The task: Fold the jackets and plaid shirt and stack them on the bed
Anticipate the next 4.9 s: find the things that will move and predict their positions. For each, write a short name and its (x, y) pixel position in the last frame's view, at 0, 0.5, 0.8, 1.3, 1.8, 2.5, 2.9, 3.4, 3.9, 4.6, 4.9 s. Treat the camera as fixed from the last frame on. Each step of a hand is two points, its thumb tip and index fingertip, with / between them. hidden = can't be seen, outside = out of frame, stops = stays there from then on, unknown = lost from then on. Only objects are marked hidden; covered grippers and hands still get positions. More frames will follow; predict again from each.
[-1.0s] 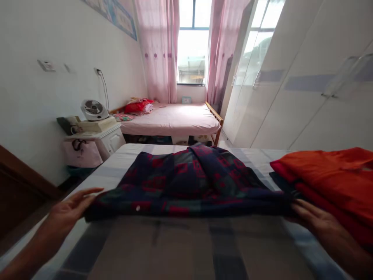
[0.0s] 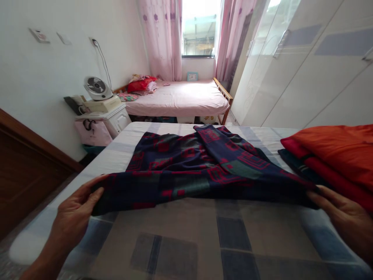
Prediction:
left hand: (106, 187)/(108, 175) (122, 184)/(121, 175) (117, 182)/(120, 175) (140, 152)/(135, 154) (137, 149)/(133, 151) (148, 140)/(149, 135) (149, 133)/(146, 129) (151, 165)/(158, 156) (133, 186)/(140, 173) (192, 150)/(194, 147) (209, 130)/(205, 127)

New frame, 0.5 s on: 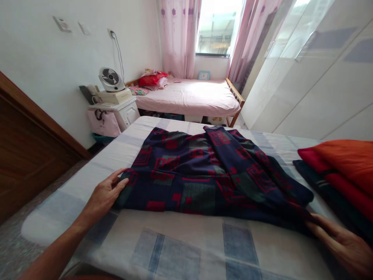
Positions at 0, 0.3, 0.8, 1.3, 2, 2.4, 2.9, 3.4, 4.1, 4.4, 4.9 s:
left hand: (130, 177)/(129, 168) (125, 174)/(128, 167) (148, 146)/(144, 147) (145, 143)/(142, 145) (157, 135)/(159, 130) (159, 128)/(156, 123) (160, 161)/(166, 152) (140, 180)/(148, 168) (202, 150)/(204, 147) (220, 131)/(216, 128) (220, 117)/(217, 117)

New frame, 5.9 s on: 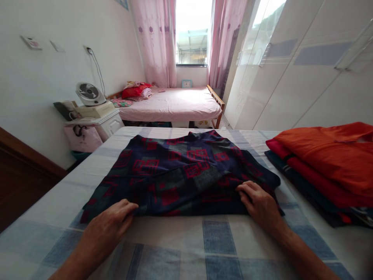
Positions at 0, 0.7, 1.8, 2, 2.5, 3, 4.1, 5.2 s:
left hand: (134, 214)/(139, 211) (142, 149)/(144, 151) unknown
right hand: (241, 192)/(236, 191) (244, 193)/(237, 190) (248, 190)/(243, 186) (249, 190)/(243, 187) (249, 195)/(242, 190) (250, 198)/(243, 196) (227, 144)/(229, 145) (217, 136)/(219, 134)

